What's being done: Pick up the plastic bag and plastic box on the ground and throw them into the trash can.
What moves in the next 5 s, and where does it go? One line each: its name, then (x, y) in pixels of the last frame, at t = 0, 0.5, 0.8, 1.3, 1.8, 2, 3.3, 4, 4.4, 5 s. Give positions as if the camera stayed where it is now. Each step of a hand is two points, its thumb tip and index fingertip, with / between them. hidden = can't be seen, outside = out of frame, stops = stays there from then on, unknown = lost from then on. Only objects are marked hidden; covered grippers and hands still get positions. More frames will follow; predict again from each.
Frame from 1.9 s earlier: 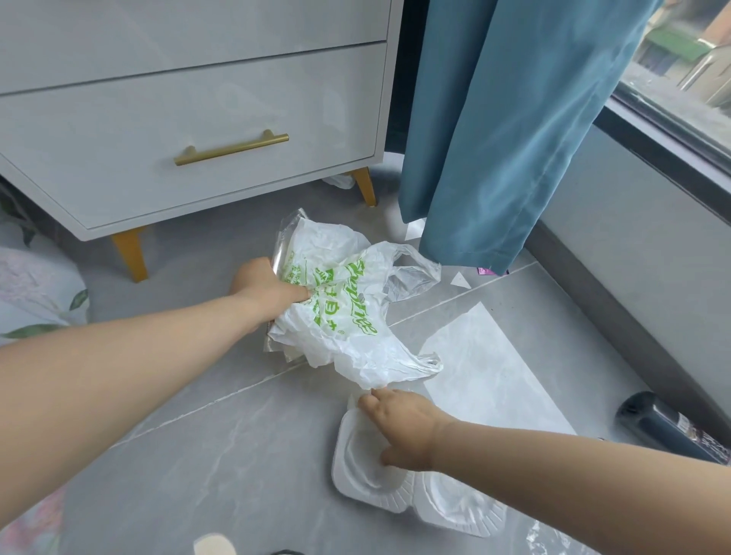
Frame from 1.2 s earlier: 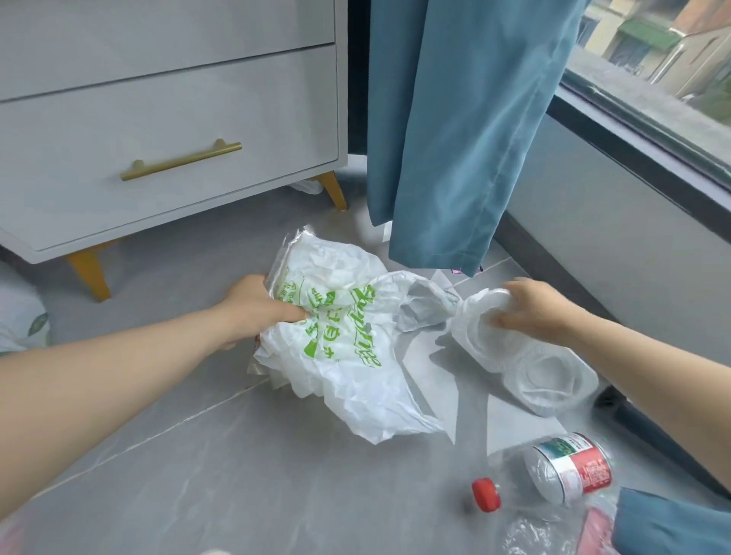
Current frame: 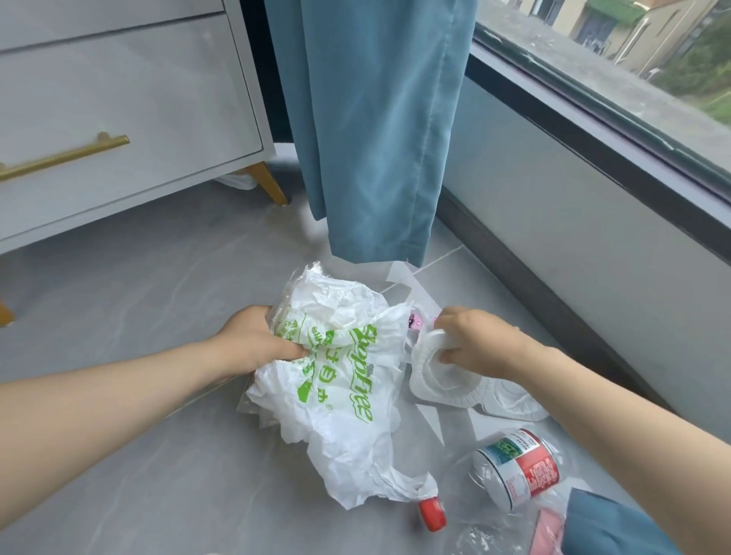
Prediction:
white plastic bag with green print: (337, 375) (335, 361) (330, 353) (343, 332) (340, 327) (341, 327) outside hidden hidden hidden
white plastic box: (477, 380) (474, 359) (484, 361) (502, 366) (483, 364) (480, 361) outside hidden hidden hidden
left hand: (309, 358)/(303, 338) (309, 342)/(299, 321) (302, 333)/(296, 315) (301, 317)/(288, 308) (302, 311)/(290, 305) (302, 312)/(291, 306) (661, 30)/(623, 5) unknown
right hand: (440, 352)/(439, 338) (440, 327)/(446, 318) (451, 328)/(462, 319) (468, 328)/(469, 309) (449, 340)/(441, 313) (445, 335)/(441, 315) outside unknown

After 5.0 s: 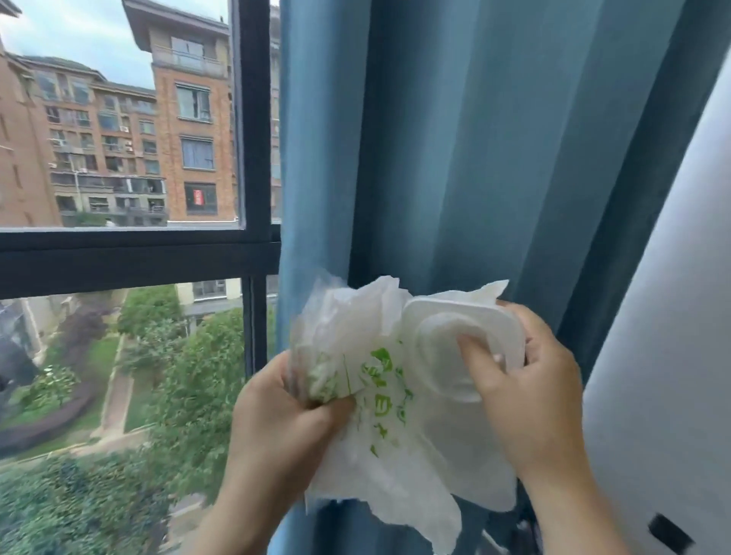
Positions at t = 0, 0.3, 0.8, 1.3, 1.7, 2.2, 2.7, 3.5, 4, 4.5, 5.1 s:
white plastic bag with green print: (368, 400) (552, 411) outside (730, 403) (718, 400) outside outside outside outside outside outside
white plastic box: (461, 395) (673, 423) outside outside outside outside outside outside outside outside outside
left hand: (358, 401)/(346, 378) (525, 406)/(520, 392) (717, 419)/(708, 404) (715, 398)/(707, 385) (707, 395)/(700, 383) outside (724, 475)/(712, 464) outside outside outside outside
right hand: (456, 331)/(466, 320) (648, 351)/(661, 340) outside outside outside outside outside outside outside outside outside

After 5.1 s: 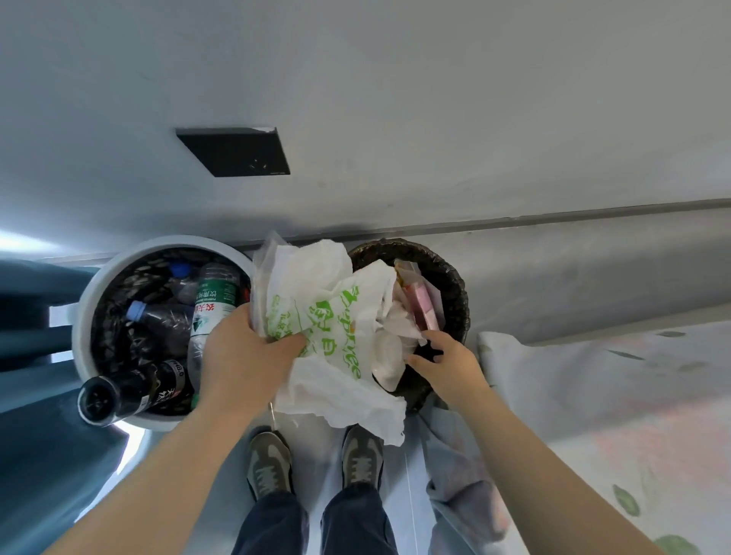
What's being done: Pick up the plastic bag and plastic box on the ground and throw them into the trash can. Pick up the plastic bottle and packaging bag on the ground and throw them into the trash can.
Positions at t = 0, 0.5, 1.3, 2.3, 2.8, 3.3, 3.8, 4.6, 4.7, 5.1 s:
white plastic bag with green print: (327, 332) (391, 319) (394, 309) (406, 329) (406, 329) (406, 329) hidden hidden hidden hidden
left hand: (304, 331)/(288, 320) (366, 323)/(356, 314) (337, 331)/(340, 341) (322, 362)/(321, 342) unknown
right hand: (409, 353)/(422, 327) (437, 333)/(447, 307) (398, 344)/(376, 305) (409, 366)/(413, 322) unknown

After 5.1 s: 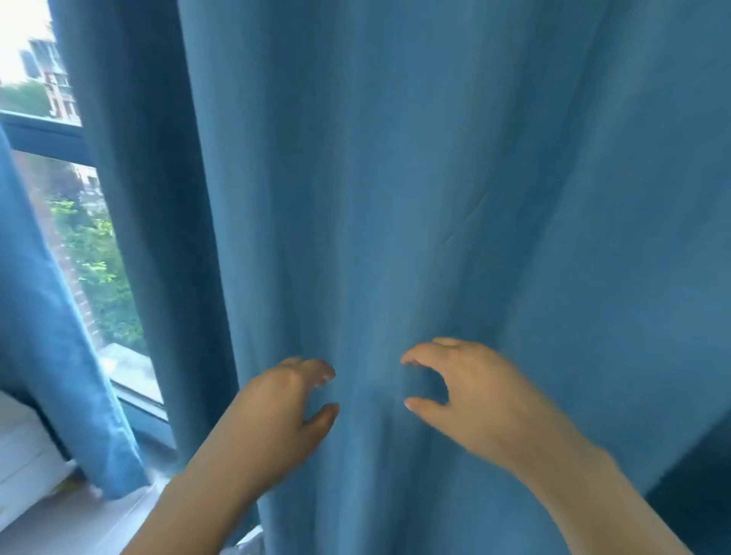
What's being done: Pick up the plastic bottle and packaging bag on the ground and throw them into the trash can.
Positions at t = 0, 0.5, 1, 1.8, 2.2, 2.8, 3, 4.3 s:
left hand: (340, 396)/(341, 363) (111, 421)/(116, 396) (75, 403)/(74, 389) (46, 434)/(51, 427) (67, 483)/(71, 482) (135, 540)/(135, 535) (146, 553)/(149, 548) outside/(172, 546)
right hand: (399, 386)/(389, 347) (177, 392)/(171, 363) (145, 381)/(133, 369) (110, 428)/(103, 424) (130, 453)/(127, 454) (180, 519)/(179, 514) (194, 524)/(193, 519) (232, 539)/(230, 529)

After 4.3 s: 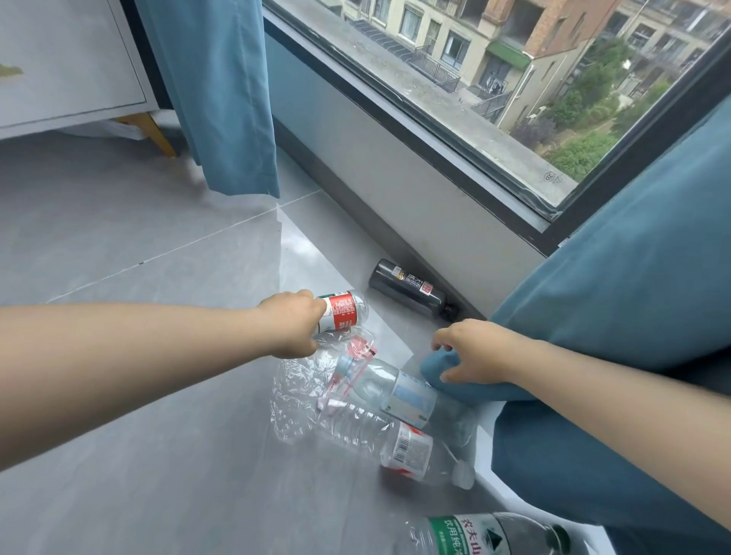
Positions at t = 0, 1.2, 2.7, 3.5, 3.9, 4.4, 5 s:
clear bottle with light blue cap: (402, 397) (415, 369) (425, 367) (424, 365) (426, 366) (428, 359) (453, 228)
clear and pink packaging bag: (314, 383) (320, 381) (329, 338) (333, 354) (329, 357) (317, 343) (316, 214)
left hand: (316, 335)/(316, 311) (337, 369)/(313, 336) (338, 330)/(330, 314) (333, 345)/(332, 329) (350, 348)/(332, 342) (328, 336)/(322, 331) (337, 204)/(321, 201)
right hand: (445, 366)/(433, 343) (415, 373)/(422, 345) (418, 365)/(427, 335) (417, 364)/(425, 332) (418, 364)/(426, 339) (419, 361)/(427, 332) (444, 209)/(469, 173)

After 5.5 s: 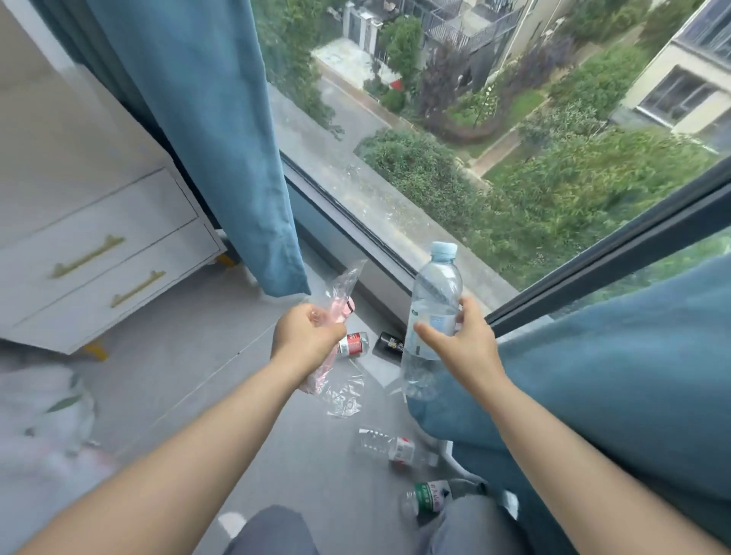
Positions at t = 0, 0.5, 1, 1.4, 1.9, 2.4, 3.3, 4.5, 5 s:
clear bottle with light blue cap: (432, 323) outside hidden hidden hidden hidden hidden outside outside
clear and pink packaging bag: (337, 343) (203, 528) hidden hidden hidden hidden hidden outside outside
left hand: (341, 326)/(331, 319) (287, 401)/(248, 392) unknown

